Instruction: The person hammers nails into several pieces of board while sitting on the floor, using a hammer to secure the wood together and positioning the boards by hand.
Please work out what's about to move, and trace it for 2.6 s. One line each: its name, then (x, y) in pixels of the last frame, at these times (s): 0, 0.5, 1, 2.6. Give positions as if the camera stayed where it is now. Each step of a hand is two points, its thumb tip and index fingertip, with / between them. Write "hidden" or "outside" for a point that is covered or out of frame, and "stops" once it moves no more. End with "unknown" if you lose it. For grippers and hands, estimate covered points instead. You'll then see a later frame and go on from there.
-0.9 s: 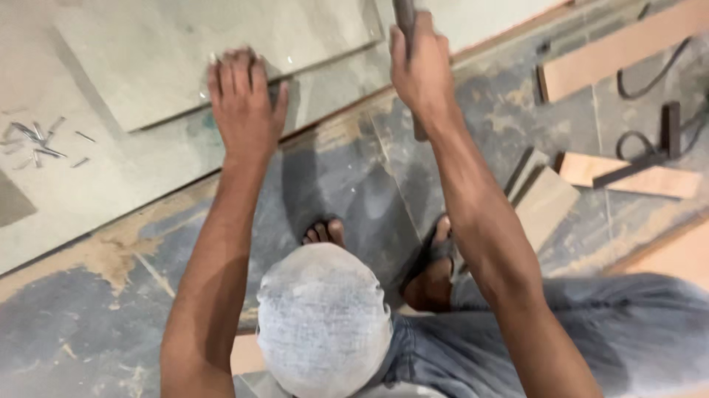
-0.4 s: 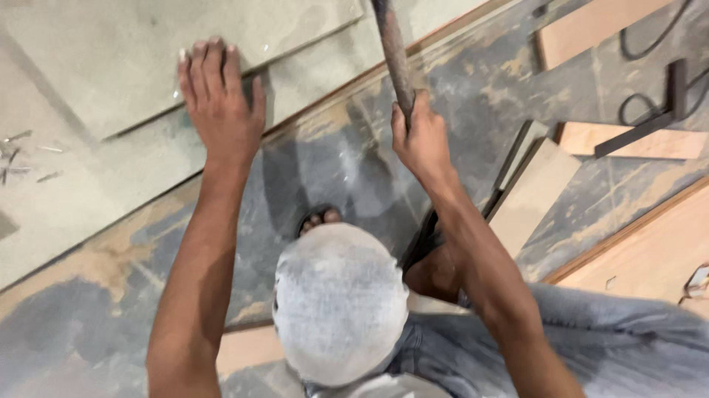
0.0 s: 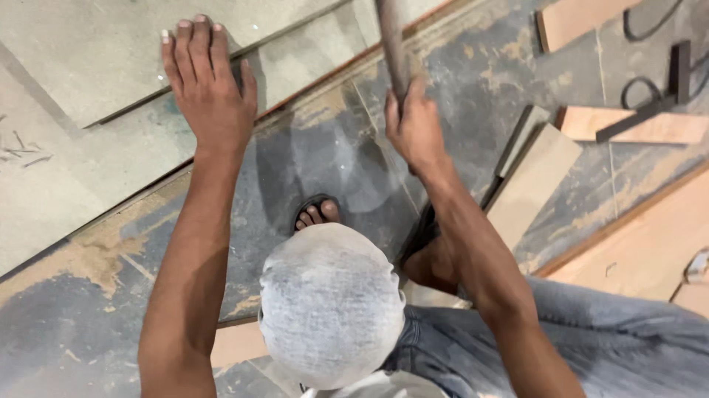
wooden-handled hammer: (392, 46) outside (251, 111) (251, 111)
left hand: (235, 77)/(216, 39) (216, 95)/(188, 61) outside (117, 362)/(122, 363)
right hand: (399, 93)/(414, 87) (413, 14)/outside (30, 210)/outside (13, 201)/(2, 199)

